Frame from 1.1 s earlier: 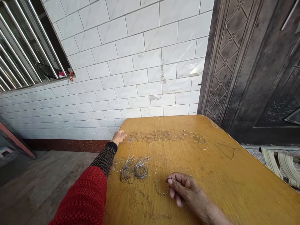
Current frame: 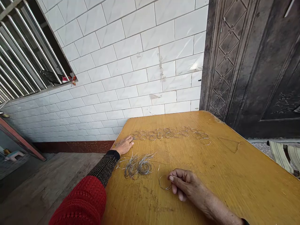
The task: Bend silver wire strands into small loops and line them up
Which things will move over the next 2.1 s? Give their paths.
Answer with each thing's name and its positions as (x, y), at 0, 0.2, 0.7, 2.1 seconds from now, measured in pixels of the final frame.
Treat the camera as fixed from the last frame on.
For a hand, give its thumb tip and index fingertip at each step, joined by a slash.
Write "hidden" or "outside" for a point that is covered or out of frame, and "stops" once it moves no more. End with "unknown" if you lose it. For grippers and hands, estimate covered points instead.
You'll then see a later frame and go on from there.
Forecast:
curved silver wire strand: (164, 180) (164, 180) (165, 180) (172, 184)
small silver wire loop: (133, 137) (133, 137) (132, 136) (127, 142)
left hand: (133, 143)/(133, 138) (132, 141)/(133, 138) (132, 137)/(132, 135) (154, 161)/(160, 161)
right hand: (167, 174)/(172, 184) (168, 173)/(174, 183) (170, 171)/(174, 180) (173, 175)/(172, 179)

